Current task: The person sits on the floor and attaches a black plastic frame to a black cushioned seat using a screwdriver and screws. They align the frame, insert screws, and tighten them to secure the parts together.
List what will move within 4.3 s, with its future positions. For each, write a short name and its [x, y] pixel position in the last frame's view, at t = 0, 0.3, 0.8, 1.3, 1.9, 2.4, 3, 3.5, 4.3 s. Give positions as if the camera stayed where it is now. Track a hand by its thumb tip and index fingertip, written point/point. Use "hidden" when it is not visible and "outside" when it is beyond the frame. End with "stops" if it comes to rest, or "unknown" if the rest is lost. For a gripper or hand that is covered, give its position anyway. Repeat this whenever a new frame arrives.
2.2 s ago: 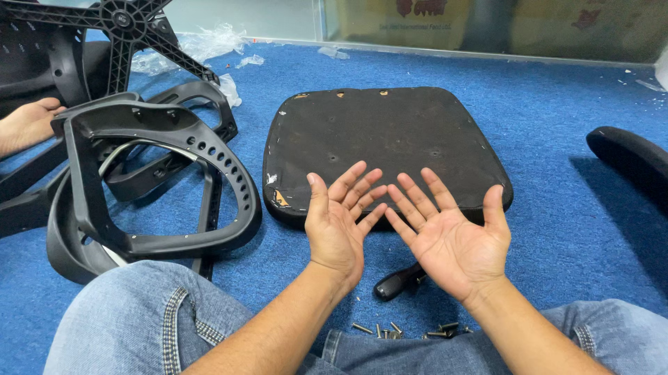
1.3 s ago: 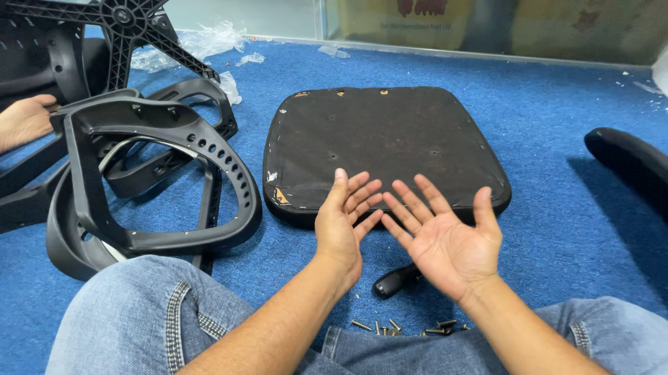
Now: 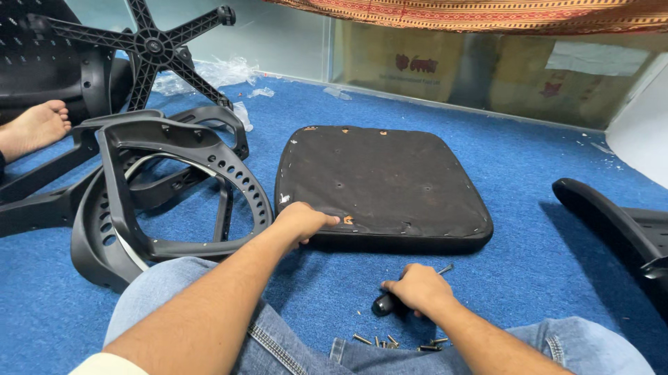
black cushioned chair seat: [382, 185] [382, 185] [382, 185] [382, 185] [381, 178] [398, 188] [401, 192] [416, 197] [394, 215]
black-handled screwdriver: [397, 298] [399, 299] [407, 290] [416, 304] [470, 270] [463, 271] [443, 273] [476, 268] [388, 259]
left hand: [337, 222]/[315, 232] [337, 223]/[316, 231] [377, 309]/[363, 292] [387, 276]/[373, 275] [338, 203]/[339, 217] [389, 254]/[388, 271] [322, 196]/[322, 208] [364, 206]/[368, 219] [338, 256]/[390, 281]
right hand: [382, 284]/[405, 291] [396, 284]/[410, 292] [412, 304]/[428, 297] [413, 271]/[429, 273] [468, 246]/[459, 248] [461, 244]/[462, 252] [433, 238]/[438, 246] [470, 223]/[470, 228] [385, 320]/[399, 257]

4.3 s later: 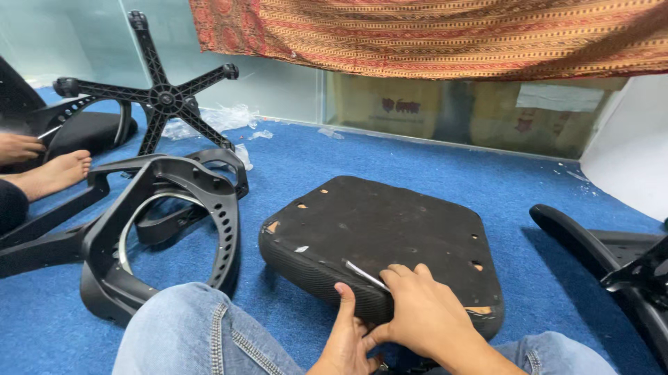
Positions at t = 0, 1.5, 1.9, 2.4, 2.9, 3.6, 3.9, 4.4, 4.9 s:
black cushioned chair seat: [384, 245] [400, 282] [392, 293] [377, 289] [396, 300] [408, 277] stops
black-handled screwdriver: [378, 283] [469, 291] [321, 326] [326, 321] [362, 300] [388, 287] [384, 286] [347, 302] [329, 309]
black plastic armrest frame with silver trim: [172, 229] [172, 229] [172, 229] [172, 229] [172, 229] [172, 229] [172, 229] [172, 229] [161, 266]
left hand: [335, 283]/[384, 307] [359, 314]/[372, 316] [343, 309]/[358, 314] [285, 298]/[302, 314] [280, 272]/[255, 283] [273, 275]/[267, 280] [259, 297]/[243, 290] [226, 261]/[207, 274] [145, 347]/[112, 357]
right hand: [377, 340]/[389, 283] [470, 324]/[451, 297] [315, 357]/[309, 334] [313, 348]/[308, 326] [360, 316]/[352, 271] [390, 303]/[388, 272] [390, 314]/[395, 282] [351, 308]/[342, 300] [324, 314]/[318, 313]

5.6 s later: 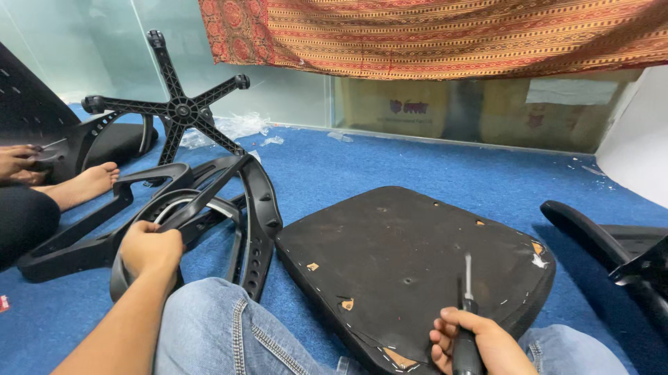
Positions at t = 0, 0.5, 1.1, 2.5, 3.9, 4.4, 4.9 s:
black cushioned chair seat: [413, 273] [413, 273] [402, 274] [402, 219] [418, 265] stops
black-handled screwdriver: [468, 318] [498, 346] [491, 338] [413, 271] [464, 317] [418, 312] [413, 311]
black plastic armrest frame with silver trim: [219, 224] [261, 212] [266, 228] [273, 235] [253, 225] [287, 188] [294, 184]
left hand: [169, 238]/[164, 231] [234, 176]/[230, 167] [267, 207]/[258, 205] [297, 212]/[303, 224] [286, 200]/[290, 210] [306, 203]/[299, 203] [305, 192]/[299, 196]
right hand: [445, 312]/[445, 322] [469, 323]/[466, 326] [447, 312]/[443, 311] [404, 240]/[403, 249] [441, 308]/[439, 305] [395, 301]/[390, 309] [403, 315]/[396, 304]

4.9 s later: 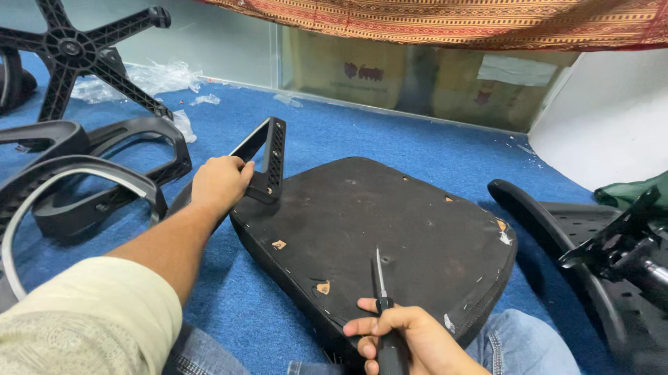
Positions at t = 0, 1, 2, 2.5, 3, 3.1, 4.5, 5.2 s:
black-handled screwdriver: [386, 316] [377, 325] [504, 343] [443, 313] [438, 263] [436, 268] [369, 250] [471, 338]
black plastic armrest frame with silver trim: [242, 172] [292, 197] [292, 197] [292, 197] [236, 190] [233, 188] [160, 217] [160, 217]
black plastic armrest frame with silver trim: [68, 227] [61, 250] [213, 202] [338, 256] [336, 267] [332, 260] [323, 280] [214, 264]
left hand: [252, 167]/[244, 172] [148, 359]/[135, 353] [161, 185]/[187, 185] [270, 222]/[290, 233] [277, 225]/[246, 193] [273, 224]/[240, 189] [332, 261]/[349, 276] [183, 221]/[208, 242]
right hand: [377, 323]/[365, 305] [374, 331]/[359, 312] [440, 326]/[436, 339] [432, 270]/[393, 290] [406, 251]/[383, 255] [405, 256]/[384, 256] [346, 243]/[351, 284] [443, 329]/[436, 333]

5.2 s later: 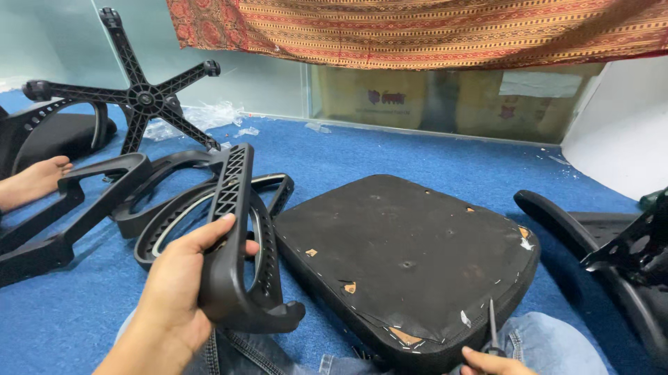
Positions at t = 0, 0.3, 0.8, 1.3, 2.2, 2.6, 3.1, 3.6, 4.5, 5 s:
black cushioned chair seat: [407, 262] [407, 262] [395, 248] [389, 212] [399, 216] [399, 223] [401, 220] [399, 211] [380, 226] [365, 219]
black-handled screwdriver: [494, 344] [488, 339] [451, 338] [440, 299] [453, 296] [448, 310] [436, 307] [434, 293] [358, 327] [325, 341]
black plastic armrest frame with silver trim: [245, 245] [243, 255] [237, 259] [295, 245] [306, 271] [280, 280] [315, 254] [323, 240] stops
left hand: [224, 222]/[243, 238] [224, 235]/[243, 244] [203, 241]/[222, 253] [292, 228]/[313, 241] [285, 217]/[305, 243] [259, 217]/[264, 252] [310, 218]/[320, 215] [322, 203]/[317, 203] [347, 205]/[351, 213] [341, 201]/[346, 210]
right hand: [464, 334]/[458, 340] [461, 331]/[459, 339] [439, 291]/[437, 292] [442, 259]/[433, 264] [450, 253]/[431, 260] [444, 268]/[438, 275] [433, 263]/[426, 269] [428, 244]/[415, 255] outside/[406, 374] [338, 352]/[322, 335]

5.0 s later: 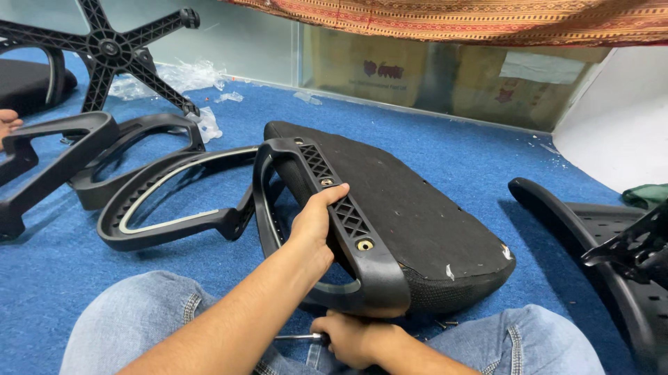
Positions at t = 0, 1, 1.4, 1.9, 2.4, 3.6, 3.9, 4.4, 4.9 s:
black cushioned chair seat: [397, 217] [396, 203] [409, 204] [411, 204] [407, 205] [406, 198] [409, 205] [399, 197] [396, 197]
black-handled screwdriver: [315, 337] [335, 325] stops
black plastic armrest frame with silver trim: [326, 229] [327, 214] [335, 212] [343, 213] [354, 229] [347, 224] [349, 225] [357, 247] [370, 258]
left hand: [344, 186]/[346, 196] [348, 174]/[348, 187] [349, 155]/[361, 169] [320, 164]/[349, 177] [320, 173]/[354, 184] [353, 170]/[361, 190] [367, 185]/[364, 193] [384, 189]/[382, 202] [333, 166]/[364, 190]
right hand: [330, 350]/[311, 330] [361, 311]/[385, 297] [360, 287]/[370, 280] [354, 265]/[377, 258] [385, 277]/[406, 265] [392, 256]/[413, 224] [450, 267]/[492, 253] [478, 223]/[461, 228] [494, 233]/[479, 237]

